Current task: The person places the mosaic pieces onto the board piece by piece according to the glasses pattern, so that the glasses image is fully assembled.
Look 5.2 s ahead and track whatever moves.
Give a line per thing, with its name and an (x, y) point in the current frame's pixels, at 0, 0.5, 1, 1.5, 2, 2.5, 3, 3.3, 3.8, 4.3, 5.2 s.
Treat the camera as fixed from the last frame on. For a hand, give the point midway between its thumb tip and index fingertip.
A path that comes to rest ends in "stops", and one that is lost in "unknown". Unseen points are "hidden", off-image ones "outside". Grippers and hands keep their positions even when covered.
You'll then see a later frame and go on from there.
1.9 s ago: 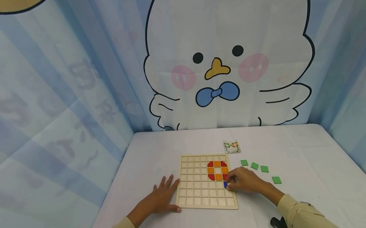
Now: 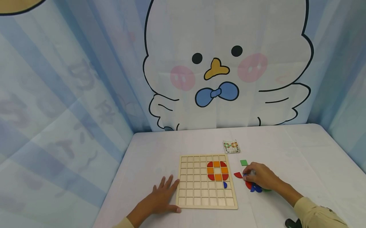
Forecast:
blue semicircle piece: (245, 175) (247, 175) (251, 178) (250, 176) (239, 182) (231, 189) (230, 191) (230, 193) (228, 193) stops
right hand: (243, 176) (243, 175) (248, 178) (246, 179) (236, 183) (228, 190) (227, 192) (230, 191) (229, 192) (228, 193) (242, 179)

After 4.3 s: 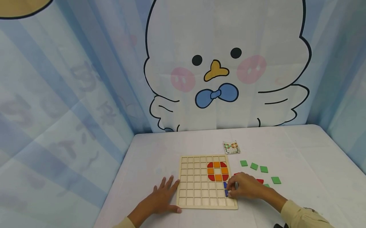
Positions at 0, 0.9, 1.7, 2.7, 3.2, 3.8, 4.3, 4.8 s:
blue semicircle piece: (253, 191) (253, 191) (253, 191) (254, 192) (254, 191) (250, 189) (242, 186) (227, 192)
right hand: (228, 193) (242, 179) (251, 189) (251, 193) (252, 194) (247, 191) (240, 189) (227, 193)

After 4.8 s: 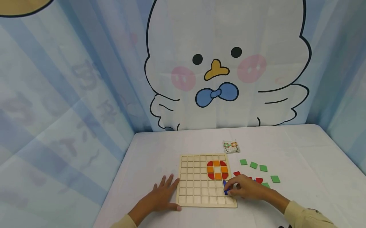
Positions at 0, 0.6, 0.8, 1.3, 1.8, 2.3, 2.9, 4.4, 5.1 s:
blue semicircle piece: (226, 191) (220, 199) stops
right hand: (226, 192) (219, 200) (219, 200) (219, 199) (221, 198) (223, 194) (243, 167) (242, 162) (236, 161)

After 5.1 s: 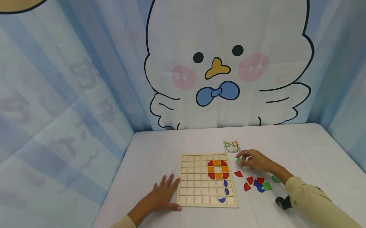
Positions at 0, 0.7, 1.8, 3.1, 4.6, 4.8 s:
green square tile: (239, 160) (226, 160) (209, 168) (204, 169) stops
right hand: (237, 161) (227, 159) (210, 166) (209, 166) (251, 164) (252, 164)

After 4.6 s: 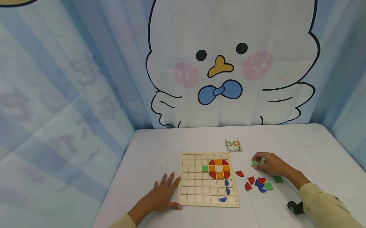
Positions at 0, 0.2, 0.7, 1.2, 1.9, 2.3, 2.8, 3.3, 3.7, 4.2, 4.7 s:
green square tile: (254, 164) (254, 164) (251, 163) (240, 163) (224, 164) (217, 165) (208, 166) (201, 167) (198, 168) stops
right hand: (253, 164) (253, 164) (249, 162) (238, 162) (225, 163) (217, 164) (209, 165) (202, 166) (200, 167) stops

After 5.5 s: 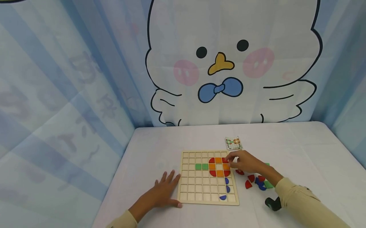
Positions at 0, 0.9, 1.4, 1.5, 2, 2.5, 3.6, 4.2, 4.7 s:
red quarter-circle piece: (240, 172) (241, 171) (241, 170) (241, 170) (236, 168) (227, 166) (203, 160) (198, 158) (198, 159)
right hand: (226, 162) (238, 173) (237, 172) (237, 172) (232, 169) (225, 168) (204, 161) (197, 159) (198, 159)

